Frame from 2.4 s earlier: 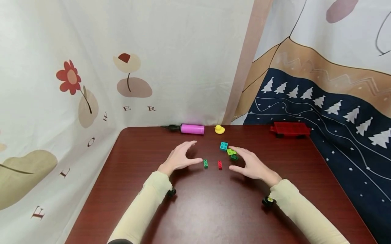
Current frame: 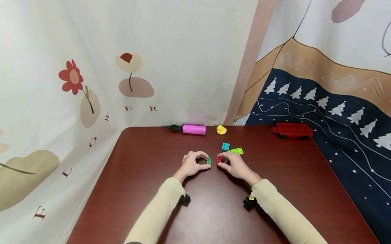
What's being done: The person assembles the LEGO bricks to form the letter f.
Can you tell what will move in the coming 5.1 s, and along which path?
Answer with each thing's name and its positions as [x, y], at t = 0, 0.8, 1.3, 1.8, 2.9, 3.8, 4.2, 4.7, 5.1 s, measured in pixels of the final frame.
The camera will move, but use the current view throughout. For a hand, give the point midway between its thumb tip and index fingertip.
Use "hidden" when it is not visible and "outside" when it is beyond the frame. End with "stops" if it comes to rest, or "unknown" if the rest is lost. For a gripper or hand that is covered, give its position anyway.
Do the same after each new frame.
small red LEGO brick: [219, 160] [211, 159] stops
right hand: [212, 161] [205, 160] [204, 160] [202, 160] [202, 160] [205, 159] [224, 150] [235, 150] [231, 151]

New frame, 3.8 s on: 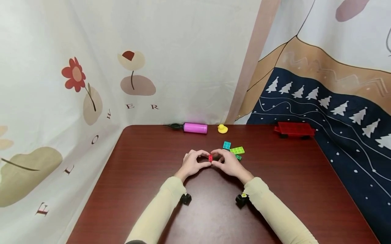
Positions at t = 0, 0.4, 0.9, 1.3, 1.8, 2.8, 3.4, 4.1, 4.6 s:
lime green LEGO plate: [238, 150] [238, 150] [238, 150] [237, 151] [236, 151] [241, 147] [228, 149] [214, 157] [213, 157]
right hand: [206, 158] [225, 149] [236, 149] [233, 150] [231, 151] [235, 147] [221, 149] [207, 157] [206, 158]

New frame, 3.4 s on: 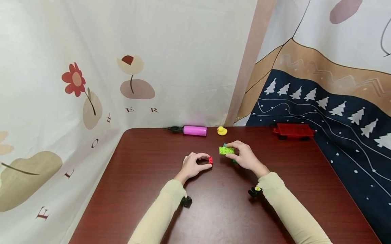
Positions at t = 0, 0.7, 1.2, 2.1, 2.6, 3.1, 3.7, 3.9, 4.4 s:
lime green LEGO plate: [227, 150] [213, 159] stops
right hand: [220, 151] [206, 159] [205, 160] [205, 160] [205, 160] [204, 159] [209, 153] [218, 148] [229, 159]

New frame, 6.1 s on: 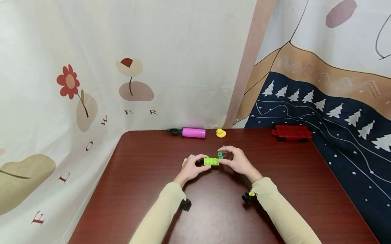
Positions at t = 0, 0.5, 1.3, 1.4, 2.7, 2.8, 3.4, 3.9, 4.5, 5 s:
small green LEGO brick: [221, 155] [213, 156] [210, 159] stops
right hand: [213, 156] [206, 158] [202, 160] [202, 161] [202, 159] [202, 159] [202, 160] [203, 159] [204, 158] [222, 147]

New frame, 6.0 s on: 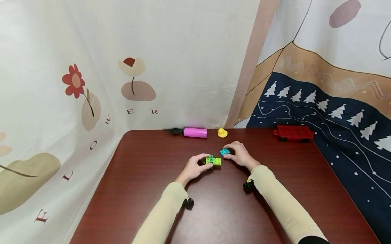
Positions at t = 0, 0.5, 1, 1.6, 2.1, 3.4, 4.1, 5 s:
turquoise square LEGO brick: [225, 152] [226, 152] [223, 150] [217, 153] [216, 155] stops
right hand: [218, 153] [220, 152] [216, 150] [209, 154] [208, 156] stops

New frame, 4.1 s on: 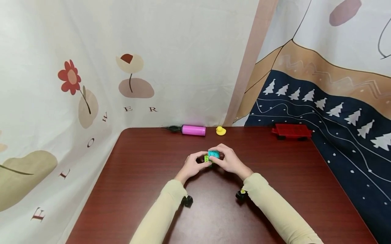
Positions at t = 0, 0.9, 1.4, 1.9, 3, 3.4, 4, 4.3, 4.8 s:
right hand: [204, 155] [204, 155] [204, 155] [206, 150] [208, 147] [207, 147] [209, 148] stops

